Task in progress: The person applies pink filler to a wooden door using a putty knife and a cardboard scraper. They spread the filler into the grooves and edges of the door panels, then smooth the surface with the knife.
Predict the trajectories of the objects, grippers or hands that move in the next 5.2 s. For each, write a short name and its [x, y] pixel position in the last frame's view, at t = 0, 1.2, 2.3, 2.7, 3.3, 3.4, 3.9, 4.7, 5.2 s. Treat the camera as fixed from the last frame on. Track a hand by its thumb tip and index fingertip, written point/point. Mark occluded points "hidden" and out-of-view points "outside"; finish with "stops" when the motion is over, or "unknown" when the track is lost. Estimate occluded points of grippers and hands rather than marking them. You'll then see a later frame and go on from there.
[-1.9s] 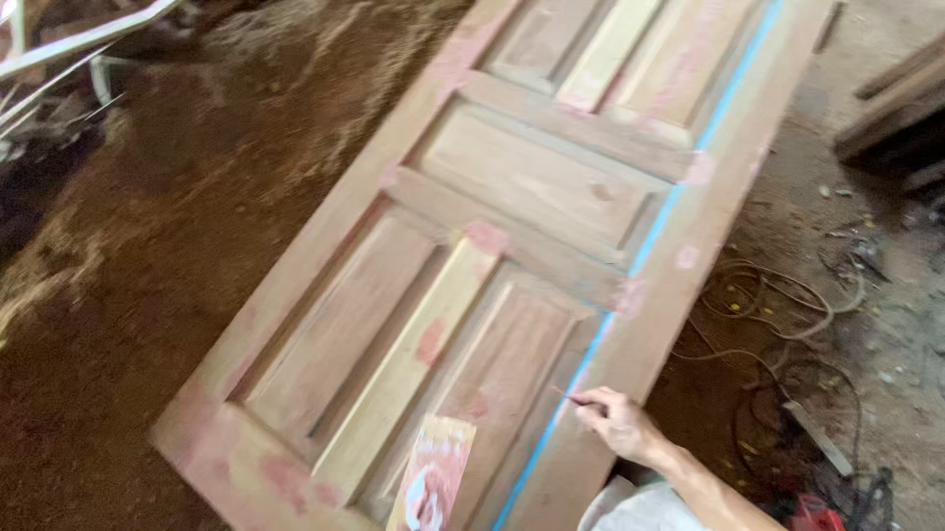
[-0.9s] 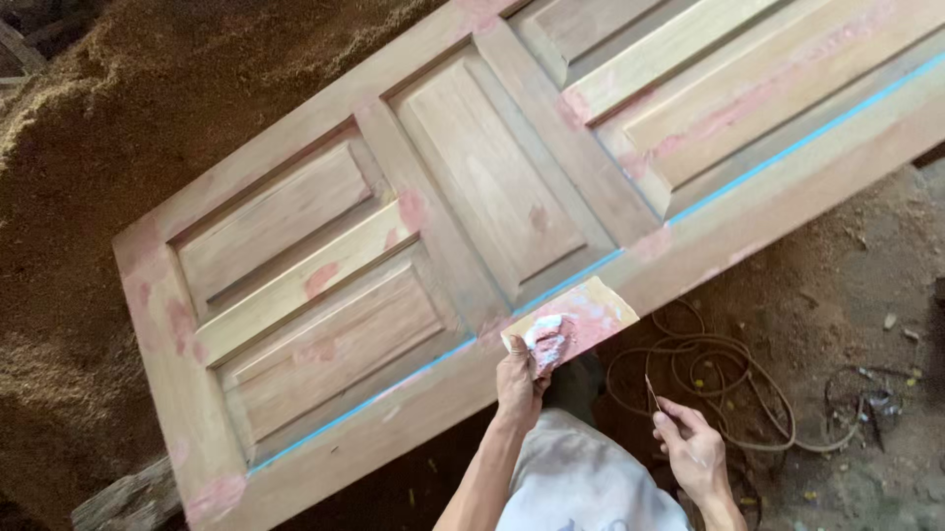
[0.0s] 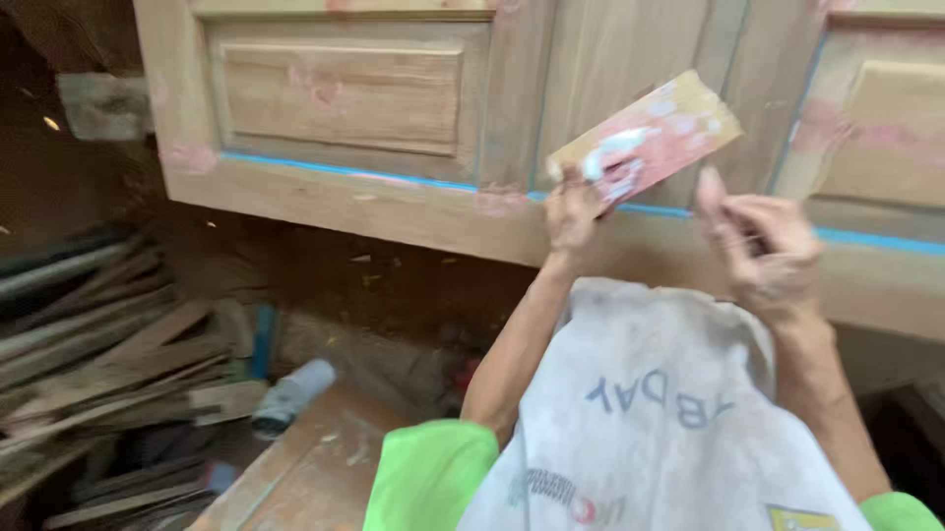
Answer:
cardboard piece with pink and white filler: [647, 143] [747, 186] outside outside outside outside outside outside outside
putty knife with dark handle: [731, 221] [838, 256] outside outside outside outside outside outside outside
left hand: [576, 189]/[596, 204] [693, 175]/[702, 198] outside outside/[944, 202] [930, 164]/[891, 172] [939, 160]/[899, 167] [909, 151]/[880, 160] [729, 12]/[712, 45] [732, 4]/[713, 43]
right hand: [719, 229]/[730, 218] [793, 285]/[797, 233] outside outside outside outside outside outside outside

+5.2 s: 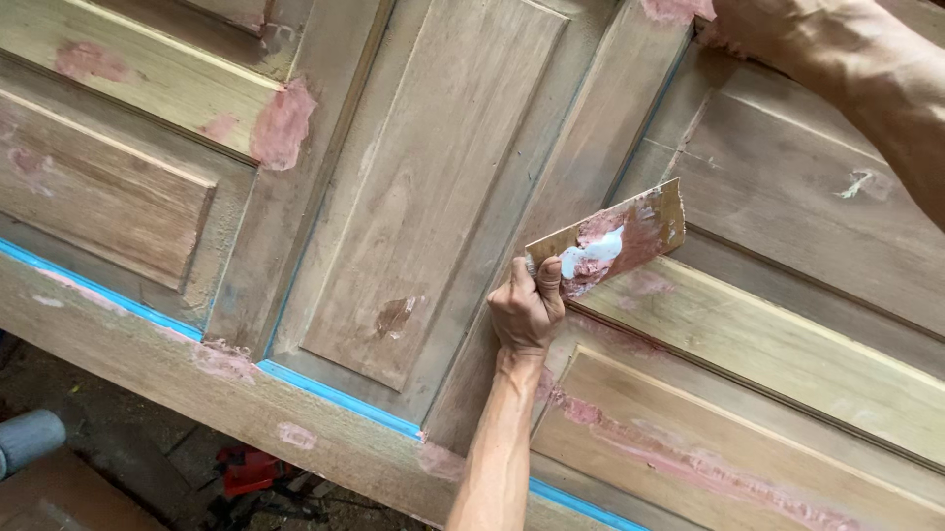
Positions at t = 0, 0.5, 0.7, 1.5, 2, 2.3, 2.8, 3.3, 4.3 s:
cardboard piece with pink and white filler: [610, 240] [602, 241] [594, 240] [582, 247] [585, 248] [588, 247] [582, 240] [582, 249] [583, 241]
putty knife with dark handle: [731, 32] [777, 32] [712, 194] [676, 227] [691, 261] [654, 281] [671, 255] [651, 268] [654, 262]
left hand: [554, 260]/[537, 274] [548, 265]/[527, 256] [531, 257]/[515, 239] [528, 252]/[518, 266] [524, 252]/[518, 267] [524, 251]/[518, 264] stops
right hand: [727, 46]/[734, 57] [758, 89]/[766, 95] [705, 196]/[709, 196] [655, 255]/[615, 238] [664, 279]/[638, 262] [644, 292]/[619, 264] [655, 292]/[621, 259] [640, 288]/[589, 267] [634, 282]/[626, 250]

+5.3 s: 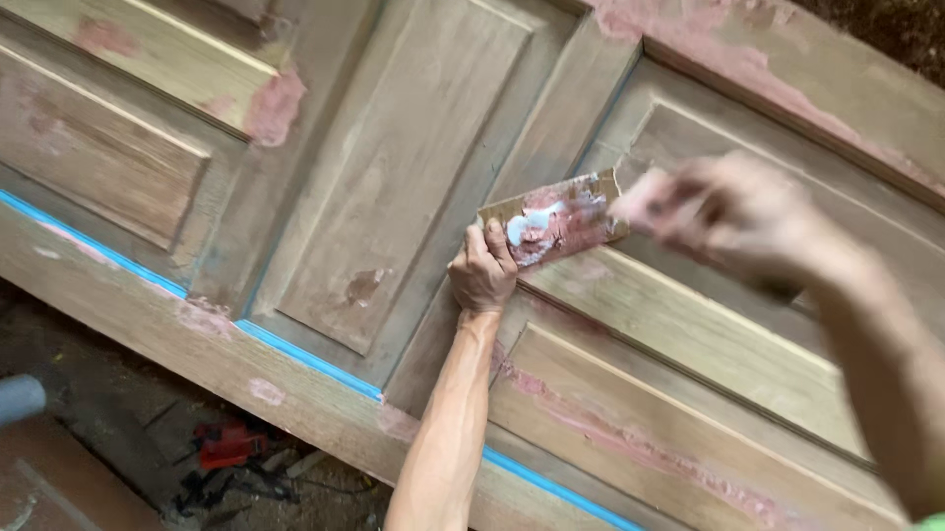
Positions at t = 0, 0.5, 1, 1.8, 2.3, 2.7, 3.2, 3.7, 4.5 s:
putty knife with dark handle: [687, 221] [690, 130] [693, 52] [721, 58] [716, 40] [690, 47] [752, 42] [724, 83] [739, 70]
left hand: [492, 222]/[484, 224] [500, 224]/[492, 241] [503, 222]/[497, 240] [504, 225]/[496, 235] [500, 224]/[493, 235] [500, 224]/[492, 232] [502, 225]/[493, 231] [498, 225]/[490, 234] [501, 226]/[493, 244]

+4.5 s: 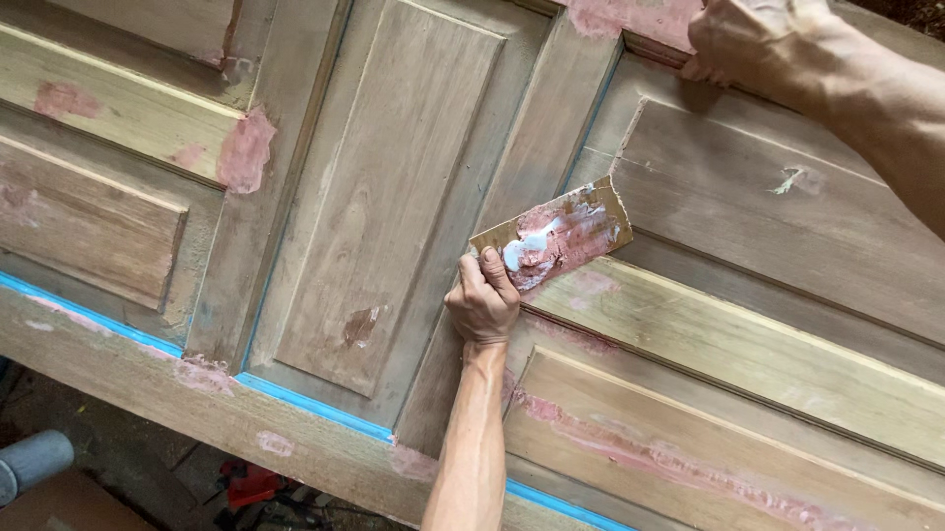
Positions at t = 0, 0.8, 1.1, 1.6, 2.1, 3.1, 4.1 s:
putty knife with dark handle: [715, 59] [677, 65] [686, 64] [633, 239] [625, 218] [657, 35] [702, 49]
left hand: [488, 249]/[483, 266] [487, 249]/[481, 261] [485, 248]/[481, 263] [483, 242]/[458, 227] [484, 241]/[469, 231] stops
right hand: [701, 58]/[728, 59] [671, 62]/[687, 73] [689, 63]/[703, 65] [617, 236]/[604, 225] [604, 239]/[560, 233] [694, 65]/[648, 53] [706, 54]/[706, 58]

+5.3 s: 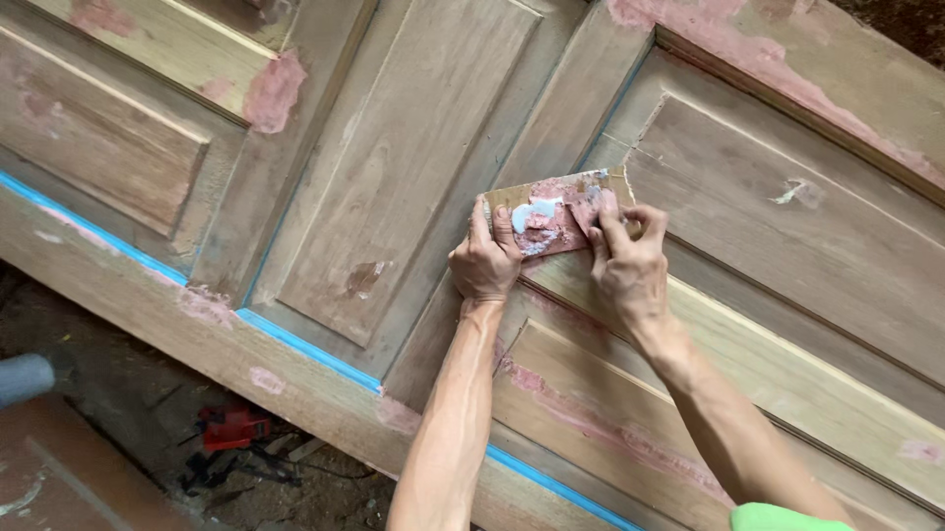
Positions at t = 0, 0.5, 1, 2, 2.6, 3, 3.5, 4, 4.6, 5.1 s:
cardboard piece with pink and white filler: [561, 214] [561, 216] [556, 218] [571, 221] [570, 220] [567, 221] [569, 221] [572, 219] [570, 219] [576, 227]
putty knife with dark handle: [610, 226] [630, 228] [633, 182] [709, 38] [785, 28] [718, 77] [770, 106] [762, 136] [662, 98] [860, 114]
left hand: [501, 208]/[481, 195] [499, 210]/[488, 201] [497, 209]/[485, 200] [508, 213]/[492, 204] [508, 214]/[493, 206] [507, 214]/[492, 205] [507, 213]/[491, 204] [508, 209]/[491, 201] [508, 211]/[490, 205] [513, 216]/[497, 208]
right hand: [593, 231]/[601, 217] [630, 250]/[604, 224] [604, 218]/[584, 218] [729, 64]/[696, 44] [736, 69]/[728, 37] [713, 73]/[718, 76] [765, 112]/[778, 119] [752, 123]/[758, 102] [666, 83]/[678, 93] [836, 120]/[841, 81]

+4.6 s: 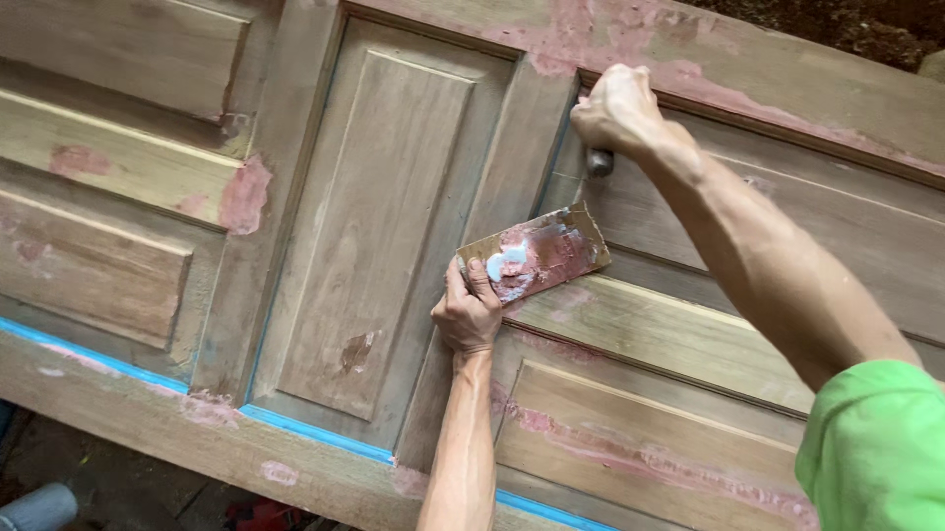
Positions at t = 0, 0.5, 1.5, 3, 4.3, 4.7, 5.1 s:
cardboard piece with pink and white filler: [534, 255] [541, 262] [540, 256] [537, 259] [571, 294] [670, 386] [675, 396]
putty knife with dark handle: [595, 130] [771, 113] hidden [663, 92] [823, 455] [784, 469] [759, 422]
left hand: [474, 260]/[458, 256] [480, 264]/[466, 258] [479, 260]/[465, 255] [475, 261]/[461, 254] [507, 281]/[507, 276] [619, 354]/[611, 339] [622, 358]/[611, 354]
right hand: [594, 117]/[608, 123] [751, 121]/[747, 87] [709, 114]/[725, 108] [653, 93]/[676, 112] [798, 416]/[812, 407] [762, 470]/[756, 439] [732, 432]/[697, 406]

